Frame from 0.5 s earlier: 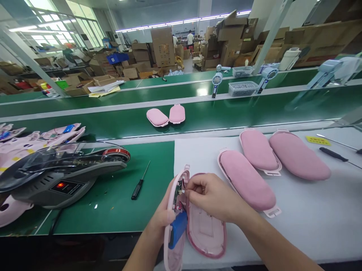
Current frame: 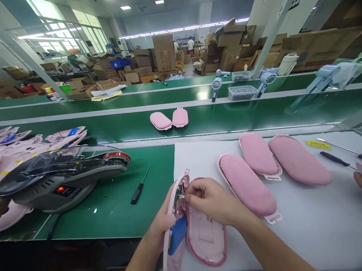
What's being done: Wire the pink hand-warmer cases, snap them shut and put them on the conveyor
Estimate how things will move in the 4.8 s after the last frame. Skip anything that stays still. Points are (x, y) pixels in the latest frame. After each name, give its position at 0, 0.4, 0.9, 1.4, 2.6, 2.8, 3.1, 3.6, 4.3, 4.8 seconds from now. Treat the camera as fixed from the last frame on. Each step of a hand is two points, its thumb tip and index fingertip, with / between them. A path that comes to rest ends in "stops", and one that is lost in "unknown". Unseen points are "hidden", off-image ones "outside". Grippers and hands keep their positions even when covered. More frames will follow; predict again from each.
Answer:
pink hand-warmer case: (188, 224) (190, 225) (189, 223) (189, 225) (185, 225) (179, 220) (182, 219) (179, 210) (173, 206) (172, 204)
left hand: (173, 216)/(180, 190) (175, 218)/(184, 183) (176, 208)/(182, 184) (178, 210)/(184, 180) (171, 215)/(184, 188) (156, 206)/(173, 201) (161, 204)/(173, 193) (165, 197)/(155, 176) (164, 195)/(169, 170) (162, 193)/(169, 173)
right hand: (191, 201)/(189, 205) (191, 202)/(188, 209) (189, 180)/(186, 188) (191, 191)/(189, 193) (193, 198)/(190, 200) (205, 208)/(211, 184) (201, 208)/(201, 195) (189, 216)/(192, 204) (180, 210)/(184, 192) (180, 215)/(184, 193)

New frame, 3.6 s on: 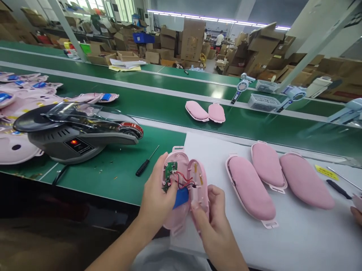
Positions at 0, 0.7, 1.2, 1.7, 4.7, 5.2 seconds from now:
pink hand-warmer case: (186, 190) (176, 185) (174, 183) (183, 186) (203, 197) (193, 194)
left hand: (173, 175)/(167, 154) (174, 173)/(183, 152) (172, 171)/(182, 155) (180, 171)/(188, 153) (203, 223)/(199, 173) (185, 207)/(189, 183)
right hand: (197, 197)/(198, 188) (191, 188)/(195, 175) (190, 193)/(195, 176) (192, 183)/(198, 170) unknown

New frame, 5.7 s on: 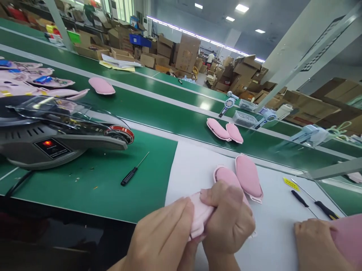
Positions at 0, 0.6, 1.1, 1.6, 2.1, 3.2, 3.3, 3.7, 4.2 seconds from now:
pink hand-warmer case: (198, 212) (172, 190) (178, 190) (193, 195) (188, 188) (198, 113) (207, 135) stops
pink hand-warmer case: (230, 184) (230, 184) (230, 184) (230, 184) (230, 184) (230, 184) (230, 184) (229, 190) (186, 211)
left hand: (193, 232)/(202, 208) (144, 192)/(150, 178) (178, 193)/(186, 197) (187, 194)/(188, 181) (179, 188)/(182, 187) unknown

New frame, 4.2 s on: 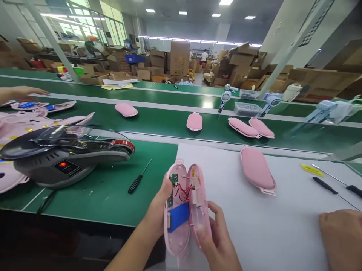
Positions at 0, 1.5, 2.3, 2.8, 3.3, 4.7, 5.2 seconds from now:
pink hand-warmer case: (187, 211) (183, 212) (182, 208) (185, 219) (197, 234) (224, 222) (217, 231)
left hand: (173, 177)/(191, 173) (179, 179)/(176, 184) (180, 177)/(190, 183) (199, 207)/(201, 192) unknown
right hand: (198, 223)/(200, 204) (195, 246)/(195, 209) (190, 254)/(193, 214) (185, 263)/(205, 219) (209, 225)/(220, 193) unknown

